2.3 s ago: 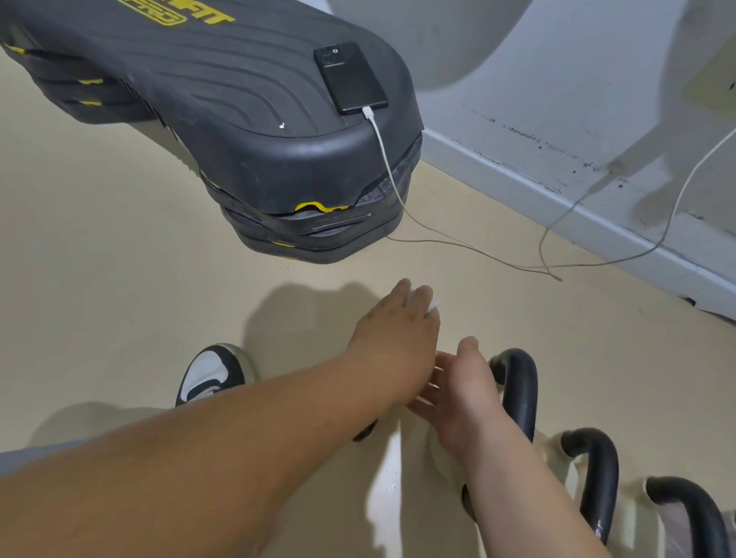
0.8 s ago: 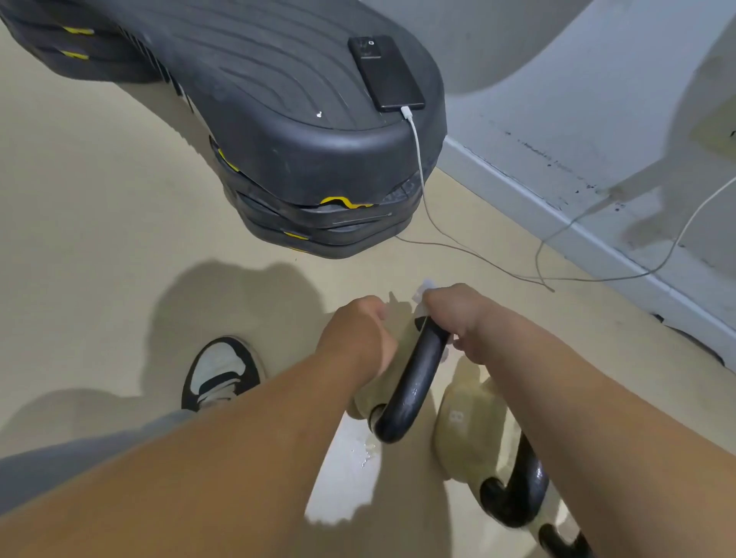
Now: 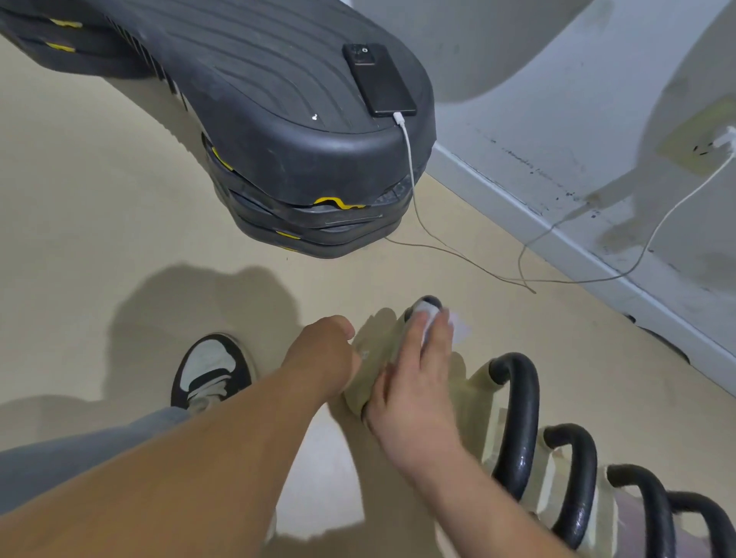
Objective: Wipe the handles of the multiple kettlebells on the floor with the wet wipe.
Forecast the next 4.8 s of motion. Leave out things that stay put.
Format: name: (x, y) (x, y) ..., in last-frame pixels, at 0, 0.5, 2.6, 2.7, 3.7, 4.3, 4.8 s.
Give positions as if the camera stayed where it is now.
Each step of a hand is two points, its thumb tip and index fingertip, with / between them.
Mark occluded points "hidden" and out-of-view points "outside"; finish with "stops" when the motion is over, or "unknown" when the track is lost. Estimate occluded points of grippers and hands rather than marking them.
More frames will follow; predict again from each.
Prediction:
white wet wipe: (437, 321) hidden (420, 402) (422, 380) (415, 512) (377, 376) (430, 366)
beige kettlebell with black handle: (385, 359) (384, 358) (393, 368) (393, 368) (393, 368) (398, 366) (410, 359)
left hand: (344, 348)/(350, 329) (328, 353)/(338, 336) (432, 459)/(431, 447) (441, 415)/(441, 403) (422, 546)/(425, 527) (369, 383)/(390, 382) (412, 346)/(422, 356)
right hand: (390, 363)/(419, 310) (374, 404)/(392, 389) (558, 371)/(546, 363) (559, 371)/(547, 367) (530, 419)/(513, 397) (415, 420)/(395, 397) (435, 422)/(425, 411)

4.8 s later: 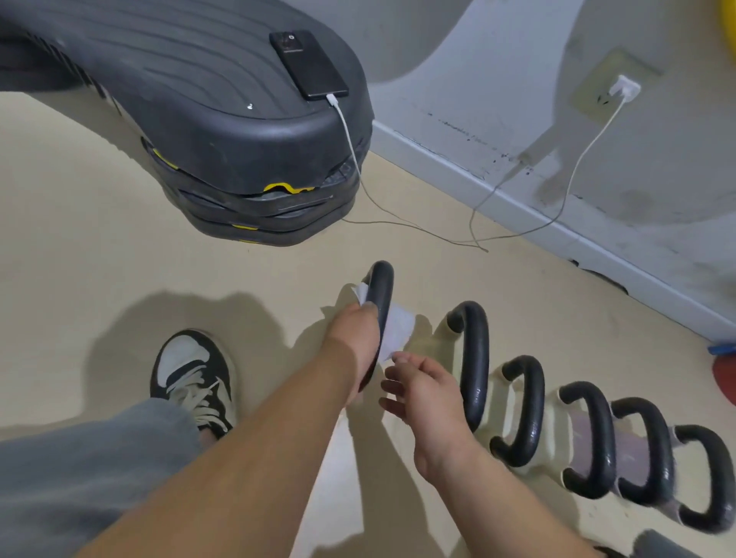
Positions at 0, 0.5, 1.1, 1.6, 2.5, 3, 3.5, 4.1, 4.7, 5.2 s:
white wet wipe: (389, 322) (391, 338) (319, 355) (361, 333) (372, 352) (377, 273) (400, 359) (379, 346) (367, 302) (347, 286)
beige kettlebell with black handle: (374, 322) (372, 330) (369, 344) (369, 342) (362, 341) (355, 345) (358, 339) (358, 332) (352, 344) (365, 347)
left hand: (370, 306)/(381, 315) (387, 300)/(385, 316) (296, 341)/(301, 349) (361, 351)/(375, 356) (400, 367)/(385, 351) (385, 313)/(376, 272) (412, 419)/(430, 416) (321, 370)/(339, 355) (303, 337)/(314, 313) (309, 338)/(324, 316)
right hand: (399, 369)/(389, 361) (413, 370)/(406, 357) (404, 363)/(394, 354) (399, 362)/(369, 368) (404, 354)/(385, 367) (426, 331)/(388, 347) (419, 381)/(407, 386) (365, 336)/(366, 341) (358, 298)/(374, 280) (344, 288)/(355, 288)

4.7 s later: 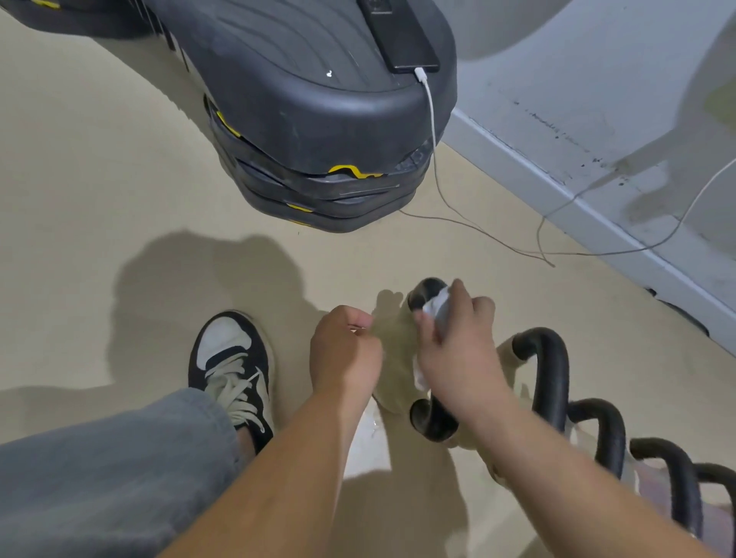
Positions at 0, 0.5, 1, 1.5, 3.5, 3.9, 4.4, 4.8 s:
white wet wipe: (432, 315) (410, 292) (447, 369) (408, 443) (365, 400) (370, 421) (377, 452) (414, 356)
beige kettlebell with black handle: (408, 359) (422, 364) (425, 348) (437, 342) (417, 358) (423, 358) (417, 360) (424, 357)
left hand: (355, 342)/(369, 317) (360, 344)/(380, 322) (376, 352)/(397, 334) (449, 368)/(446, 417) (385, 367)/(387, 369) (409, 349)/(421, 358) (401, 437)/(382, 440) (419, 354)/(419, 367)
right hand: (425, 310)/(442, 291) (406, 294)/(420, 296) (429, 390)/(460, 335) (436, 400)/(408, 399) (488, 369)/(450, 385) (483, 370)/(440, 383) (475, 409)/(433, 412) (479, 426)/(448, 415)

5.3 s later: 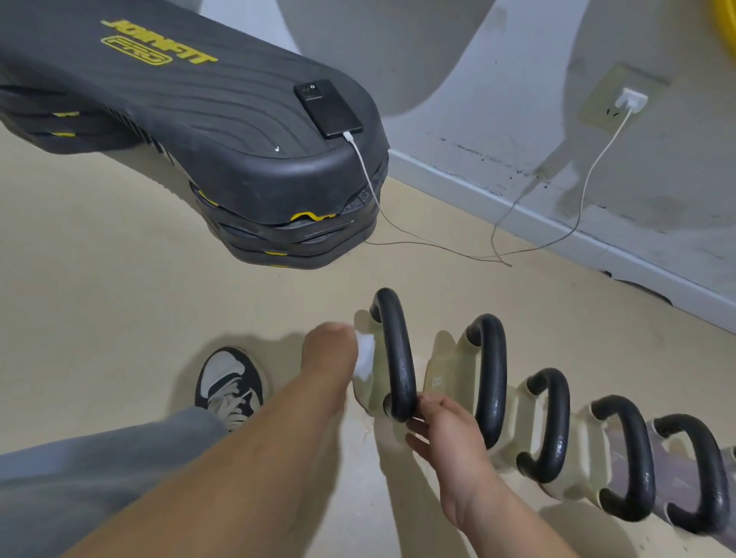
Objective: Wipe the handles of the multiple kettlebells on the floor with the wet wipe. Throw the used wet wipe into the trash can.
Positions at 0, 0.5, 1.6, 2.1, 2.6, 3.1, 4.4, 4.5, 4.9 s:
white wet wipe: (363, 356) (390, 313) (399, 387) (428, 456) (480, 455) (495, 383) hidden hidden hidden
beige kettlebell with black handle: (388, 357) (386, 356) (388, 350) (400, 313) (400, 313) (400, 313) hidden hidden hidden
left hand: (363, 337)/(369, 338) (387, 314)/(395, 324) (378, 442)/(387, 436) (433, 442)/(444, 466) (483, 482)/(506, 439) (480, 372)/(510, 370) unknown
right hand: (420, 408)/(405, 402) (398, 397)/(389, 402) (427, 413)/(413, 402) (444, 455)/(425, 438) (493, 461)/(455, 440) (500, 399)/(469, 388) unknown

